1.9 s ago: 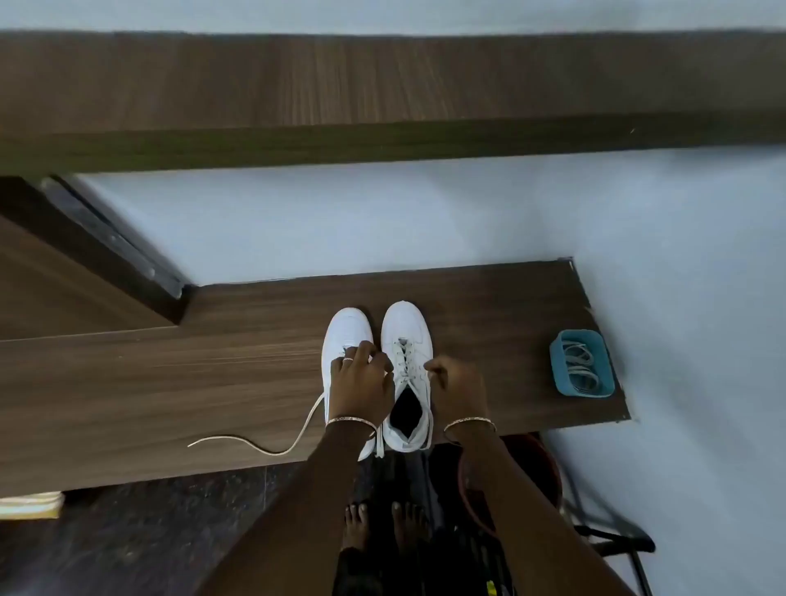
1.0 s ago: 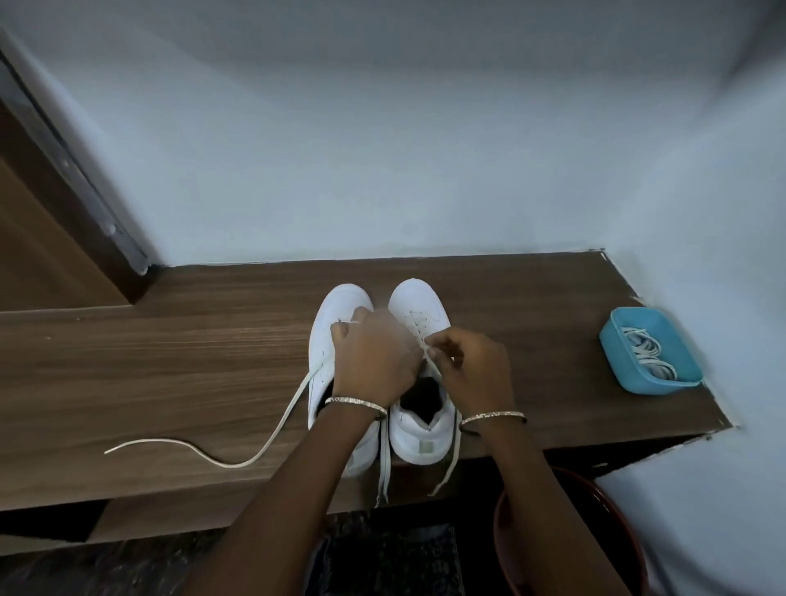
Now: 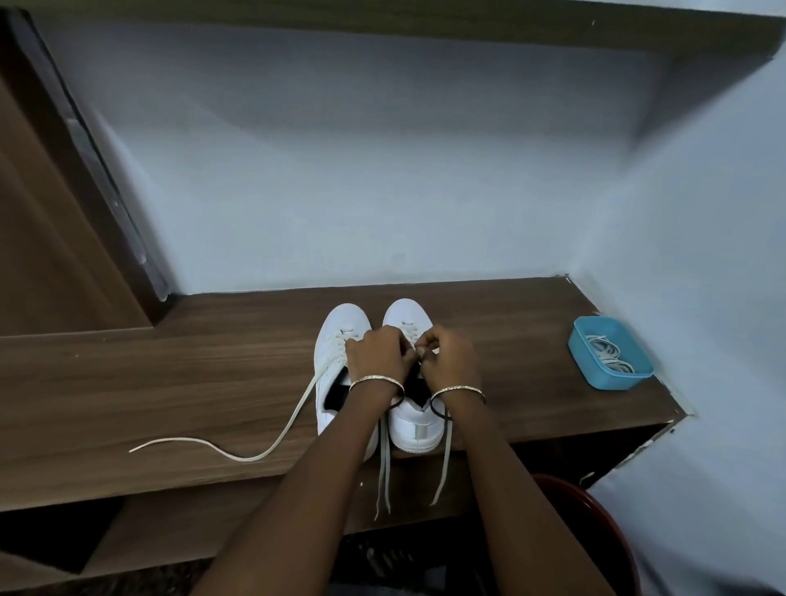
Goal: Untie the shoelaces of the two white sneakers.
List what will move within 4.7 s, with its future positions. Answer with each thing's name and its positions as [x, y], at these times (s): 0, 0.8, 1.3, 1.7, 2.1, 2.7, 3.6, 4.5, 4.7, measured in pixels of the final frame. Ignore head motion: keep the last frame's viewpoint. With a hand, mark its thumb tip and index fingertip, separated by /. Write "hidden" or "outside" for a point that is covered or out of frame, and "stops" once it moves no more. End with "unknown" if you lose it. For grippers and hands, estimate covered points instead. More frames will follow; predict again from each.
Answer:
white sneaker: [413, 375] [413, 374] [409, 371] [408, 374] [409, 377] [410, 379] [409, 374] [423, 400] [422, 402]
white shoelace: [414, 347] [416, 347] [410, 342] [410, 344] [416, 349] [410, 356] [411, 350] [428, 376] [430, 377]
left hand: [408, 343]/[401, 356] [412, 343]/[412, 340] [397, 341]/[399, 343] [391, 345]/[396, 347] [412, 354]/[408, 366] [290, 312]/[289, 338] [394, 354]/[390, 358] [425, 373]/[418, 368] [426, 374]/[419, 371]
right hand: [425, 353]/[417, 351] [424, 354]/[420, 344] [423, 341]/[425, 336] [419, 345]/[422, 348] [431, 347]/[432, 345] [523, 360]/[520, 354] [417, 361]/[421, 352] [436, 388]/[442, 383] [442, 384]/[444, 383]

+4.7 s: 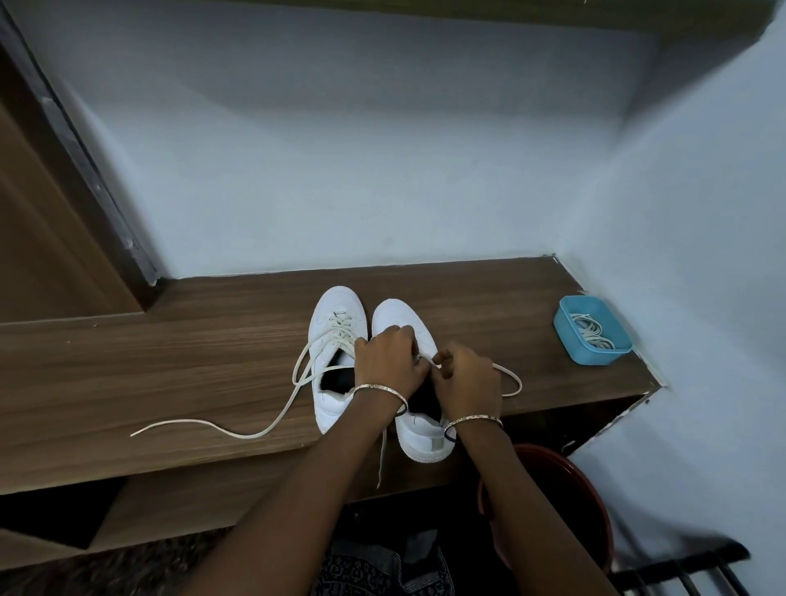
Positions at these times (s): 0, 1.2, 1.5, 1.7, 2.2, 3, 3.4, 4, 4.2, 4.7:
white shoelace: [422, 358] [411, 350] [422, 350] [424, 355] [418, 350] [408, 352] [414, 353] [394, 353] [417, 357] [388, 359]
left hand: [418, 354]/[412, 352] [395, 332]/[393, 350] [432, 335]/[423, 341] [421, 343]/[417, 348] [434, 339]/[419, 342] [393, 324]/[399, 325] [410, 340]/[406, 345] [365, 327]/[363, 319] [419, 348]/[412, 346] [323, 329]/[319, 326]

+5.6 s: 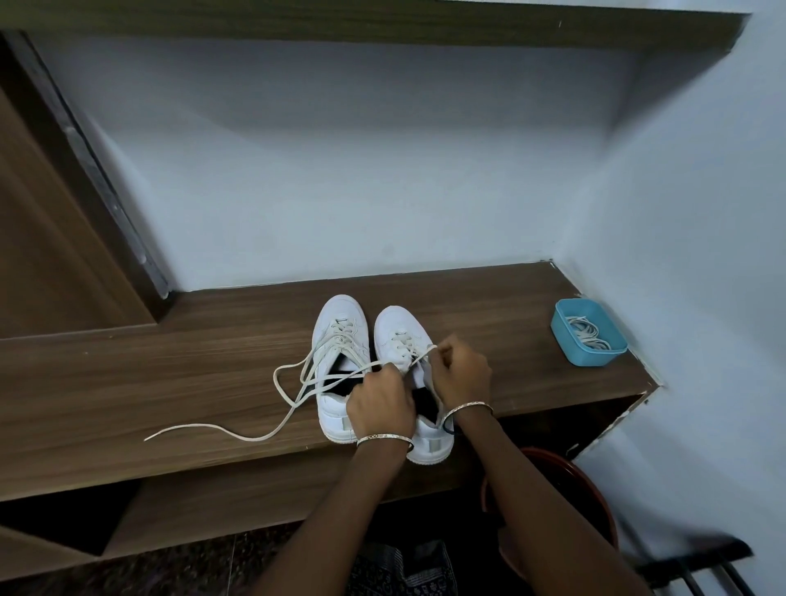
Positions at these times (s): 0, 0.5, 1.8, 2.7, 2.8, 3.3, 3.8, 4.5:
white shoelace: [407, 360] [404, 360] [424, 359] [425, 358] [427, 355] [411, 359] [427, 360] [412, 355]
left hand: [397, 378]/[391, 382] [397, 377]/[387, 386] [400, 378]/[390, 385] [399, 379]/[390, 384] [398, 378]/[390, 383] [405, 372]/[396, 367] [414, 351]/[415, 351] [390, 341]/[387, 343]
right hand: [434, 348]/[435, 355] [418, 374]/[413, 365] [475, 340]/[477, 344] [482, 342]/[482, 344] [507, 347]/[505, 349] [424, 367]/[432, 370] [438, 366]/[440, 373] [437, 369]/[439, 376]

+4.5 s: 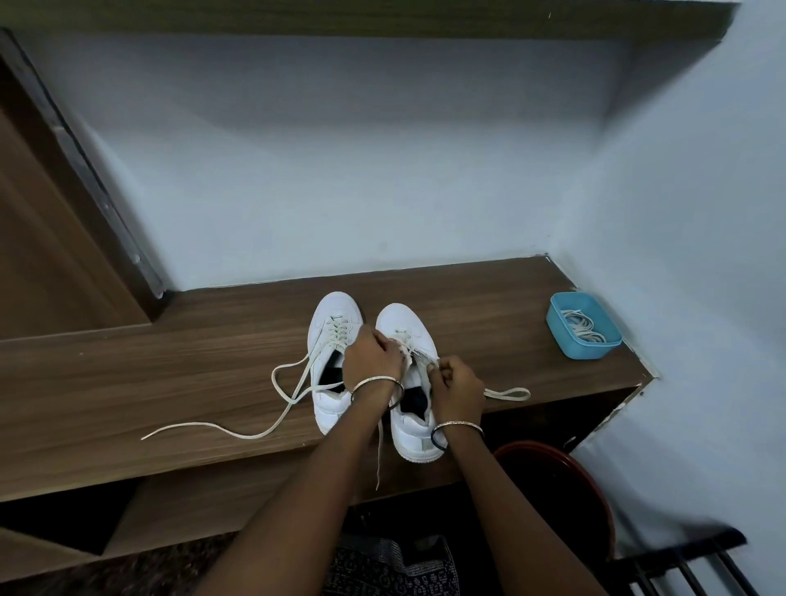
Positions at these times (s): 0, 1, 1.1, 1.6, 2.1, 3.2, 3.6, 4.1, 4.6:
white shoelace: [407, 350] [413, 355] [407, 350] [397, 342] [413, 353] [408, 350] [389, 349] [395, 345] [395, 349]
left hand: [384, 337]/[382, 339] [397, 346]/[395, 344] [392, 349]/[388, 346] [372, 326]/[378, 329] [396, 342]/[401, 341] [375, 352]/[385, 345] [334, 323]/[336, 312] [378, 331]/[375, 336] [388, 348]/[377, 345]

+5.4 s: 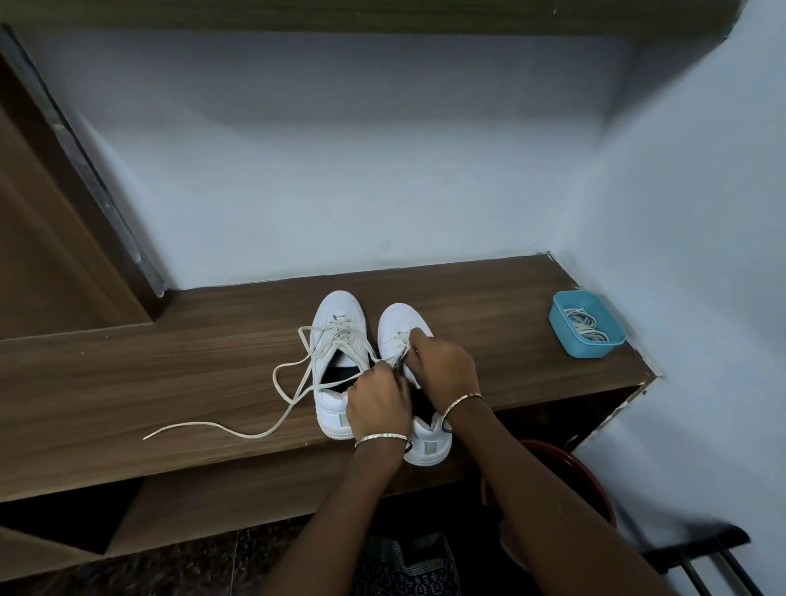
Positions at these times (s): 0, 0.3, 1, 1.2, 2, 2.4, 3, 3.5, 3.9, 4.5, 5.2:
white shoelace: [398, 353] [407, 349] [414, 350] [418, 349] [424, 349] [412, 350] [430, 343] [410, 350] [415, 350] [405, 346] [410, 346]
left hand: [393, 370]/[387, 379] [392, 373]/[389, 381] [388, 374]/[389, 383] [389, 373]/[389, 382] [387, 375]/[389, 383] [384, 379]/[389, 385] [384, 380]/[388, 388] [395, 341]/[384, 353] [407, 339]/[409, 337] [375, 331]/[375, 321] [404, 334]/[398, 335]
right hand: [418, 357]/[419, 350] [449, 341]/[444, 341] [464, 331]/[462, 337] [467, 346]/[471, 339] [469, 334]/[473, 341] [418, 360]/[419, 348] [494, 339]/[489, 343] [413, 361]/[426, 355] [438, 355]/[440, 361] [439, 359]/[437, 368] [437, 360]/[436, 369]

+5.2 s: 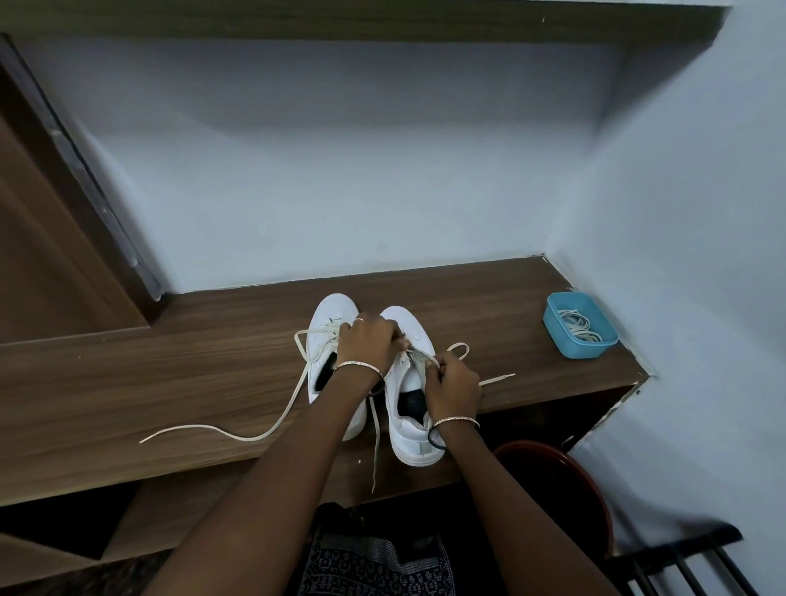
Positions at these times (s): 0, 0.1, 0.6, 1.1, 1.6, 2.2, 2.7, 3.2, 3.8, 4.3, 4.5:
white shoelace: [405, 348] [406, 348] [401, 343] [400, 347] [390, 342] [402, 347] [392, 345] [384, 340] [399, 347] [372, 350] [392, 349]
left hand: [399, 336]/[393, 337] [393, 345]/[392, 342] [395, 325]/[393, 326] [391, 343]/[386, 343] [353, 325]/[343, 318] [382, 340]/[386, 341] [372, 319]/[372, 313] [342, 338]/[345, 327] [392, 342]/[394, 340] [324, 318]/[315, 322] [383, 342]/[371, 334]

